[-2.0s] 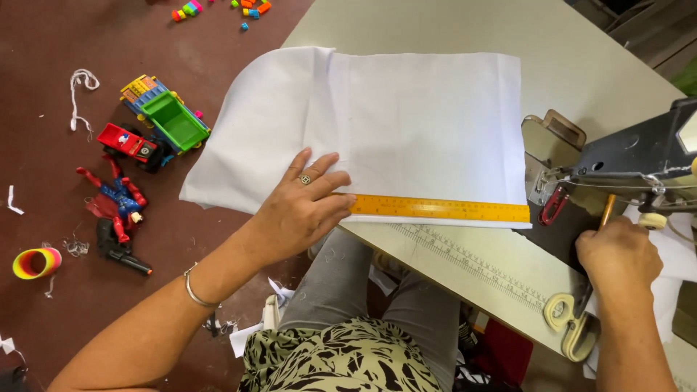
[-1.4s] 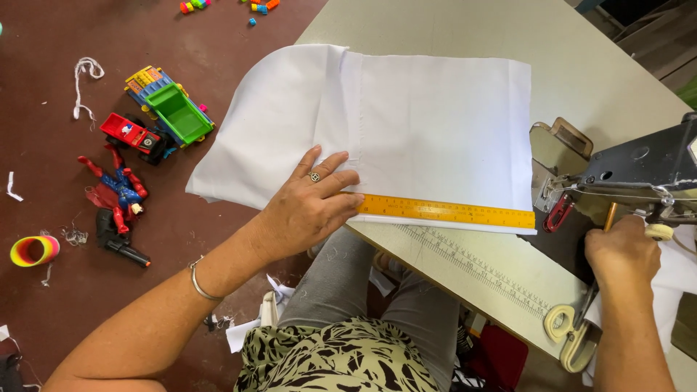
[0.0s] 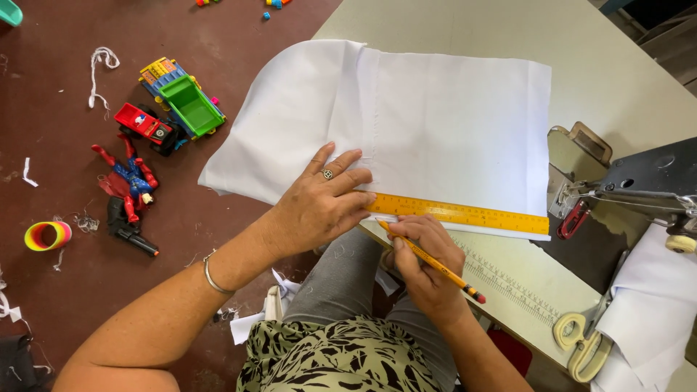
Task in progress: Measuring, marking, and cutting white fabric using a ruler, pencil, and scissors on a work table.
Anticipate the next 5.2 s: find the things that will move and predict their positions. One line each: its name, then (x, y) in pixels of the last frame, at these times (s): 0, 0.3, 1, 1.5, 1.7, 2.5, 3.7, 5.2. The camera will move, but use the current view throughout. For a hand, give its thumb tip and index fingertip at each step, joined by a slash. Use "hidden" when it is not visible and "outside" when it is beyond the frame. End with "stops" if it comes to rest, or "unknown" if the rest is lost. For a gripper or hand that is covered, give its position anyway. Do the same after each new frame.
yellow ruler: (448, 213) (446, 213) (448, 214) (452, 212) (457, 216) (459, 90) (461, 88) (468, 86)
yellow pencil: (431, 261) (426, 260) (456, 264) (446, 275) (467, 281) (465, 281) (490, 295) (442, 117)
left hand: (373, 212)/(370, 200) (373, 212)/(370, 200) (370, 208)/(370, 200) (374, 217)/(368, 192) (372, 211)/(362, 197) (381, 80)/(382, 85) (392, 72)/(390, 71) (397, 72)/(390, 74)
right hand: (397, 236)/(390, 226) (393, 234)/(386, 222) (423, 235)/(410, 222) (432, 250)/(434, 233) (452, 255)/(458, 237) (457, 257)/(459, 239) (468, 265)/(477, 240) (422, 106)/(415, 99)

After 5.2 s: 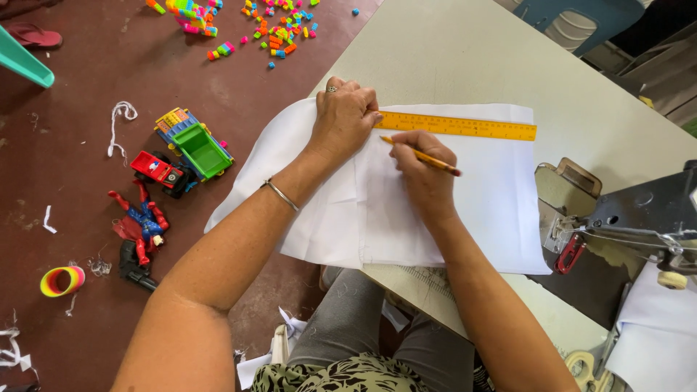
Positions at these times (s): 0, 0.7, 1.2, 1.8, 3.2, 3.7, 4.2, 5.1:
yellow ruler: (446, 125) (391, 60) (359, 165) (359, 168) hidden (368, 174) stops
yellow pencil: (421, 156) (413, 240) (413, 239) (416, 241) (417, 241) (418, 239) (418, 239) (427, 142)
left hand: (380, 116)/(373, 118) (333, 109)/(352, 95) (358, 243)/(366, 232) (369, 223)/(357, 155) unknown
right hand: (402, 147)/(395, 141) (395, 240)/(401, 211) (393, 241)/(399, 212) (396, 241)/(402, 212) (398, 240)/(403, 211) (399, 240)/(403, 211) (399, 239)/(403, 211) (408, 136)/(405, 127)

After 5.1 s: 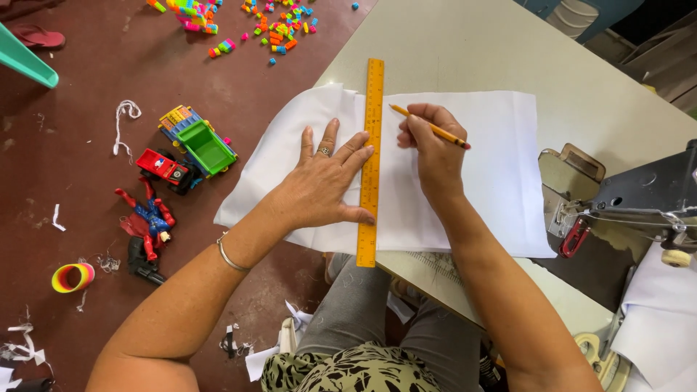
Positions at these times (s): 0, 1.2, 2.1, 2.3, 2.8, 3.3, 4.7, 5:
white fabric piece: (390, 174) (390, 174) (390, 174) (390, 174) (402, 151) (432, 133) (400, 162) (400, 166)
yellow ruler: (370, 163) (372, 159) (380, 153) (390, 158) (562, 342) (678, 318) (619, 230) (619, 230)
yellow pencil: (430, 126) (411, 201) (385, 237) (416, 248) outside outside (616, 263) (616, 263)
left hand: (381, 223)/(368, 150) (381, 222)/(369, 148) (376, 187)/(368, 136) (376, 191)/(367, 137) (398, 178)/(392, 124) (426, 153)/(427, 100) (389, 190)/(376, 138) (393, 190)/(379, 138)
right hand: (411, 121)/(409, 112) (392, 190)/(389, 180) (369, 248)/(379, 222) (404, 256)/(412, 232) outside outside (548, 238)/(561, 257) (543, 234)/(548, 241)

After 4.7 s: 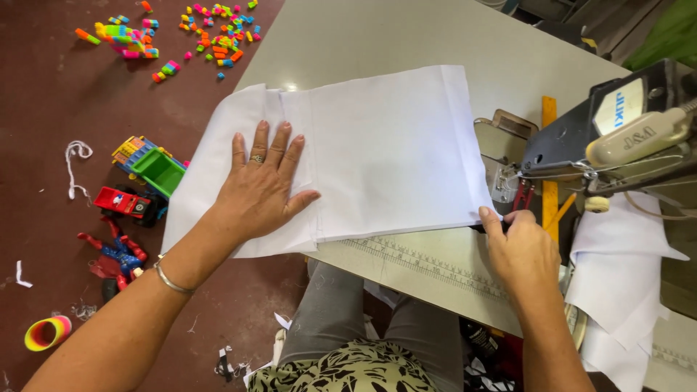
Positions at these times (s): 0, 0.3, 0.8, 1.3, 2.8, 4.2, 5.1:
white fabric piece: (332, 161) (334, 164) (313, 165) (309, 159) (312, 163) stops
left hand: (318, 192)/(299, 142) (321, 192)/(300, 141) (321, 193)/(299, 141) (318, 190)/(316, 147) (326, 199)/(309, 145) stops
right hand: (484, 210)/(504, 226) (479, 208)/(486, 213) (342, 220)/(348, 223) (339, 223)/(346, 222) (356, 166)/(357, 135) (332, 157)/(340, 122) (320, 206)/(325, 158)

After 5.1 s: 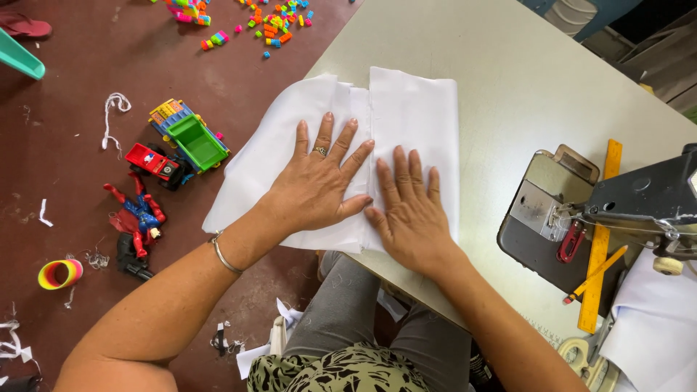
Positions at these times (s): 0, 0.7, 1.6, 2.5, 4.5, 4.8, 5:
white fabric piece: (354, 163) (356, 163) (384, 170) (391, 171) (399, 172) stops
cream-handled scissors: (594, 351) (594, 351) (594, 351) (594, 351) outside outside outside
left hand: (369, 199)/(367, 143) (370, 196)/(366, 143) (471, 211)/(459, 159) (470, 152)/(465, 117) (380, 178)/(377, 180) (376, 191)/(393, 168) (444, 199)/(453, 206)
right hand: (366, 208)/(379, 160) (439, 175)/(454, 154) (496, 198)/(537, 168) (419, 259)/(448, 217) outside/(617, 388) unknown

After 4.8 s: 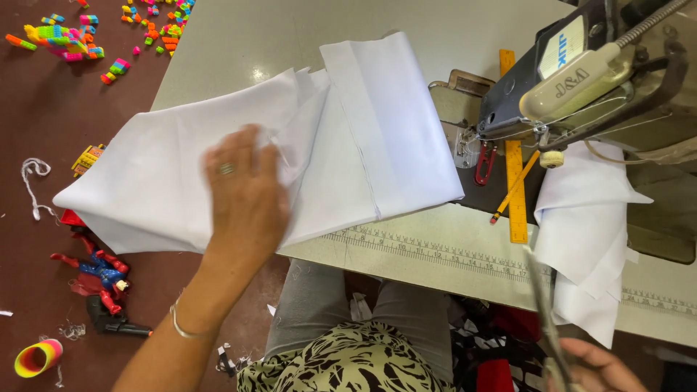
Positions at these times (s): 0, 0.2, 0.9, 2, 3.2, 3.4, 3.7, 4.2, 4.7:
white fabric piece: (289, 158) (281, 157) (288, 148) (277, 154) (279, 151) (279, 151) (276, 153) (297, 166) (316, 154)
cream-handled scissors: (505, 331) (471, 338) (432, 317) (406, 309) (400, 284) (400, 285) (408, 292) (408, 303) (421, 302)
left hand: (268, 185)/(273, 158) (340, 171)/(351, 176) (382, 224)/(368, 203) (352, 208)/(335, 154) (363, 218)/(333, 148) (362, 218)/(333, 149) (356, 178)/(345, 141) (414, 99)/(408, 107) (342, 94)/(333, 76)

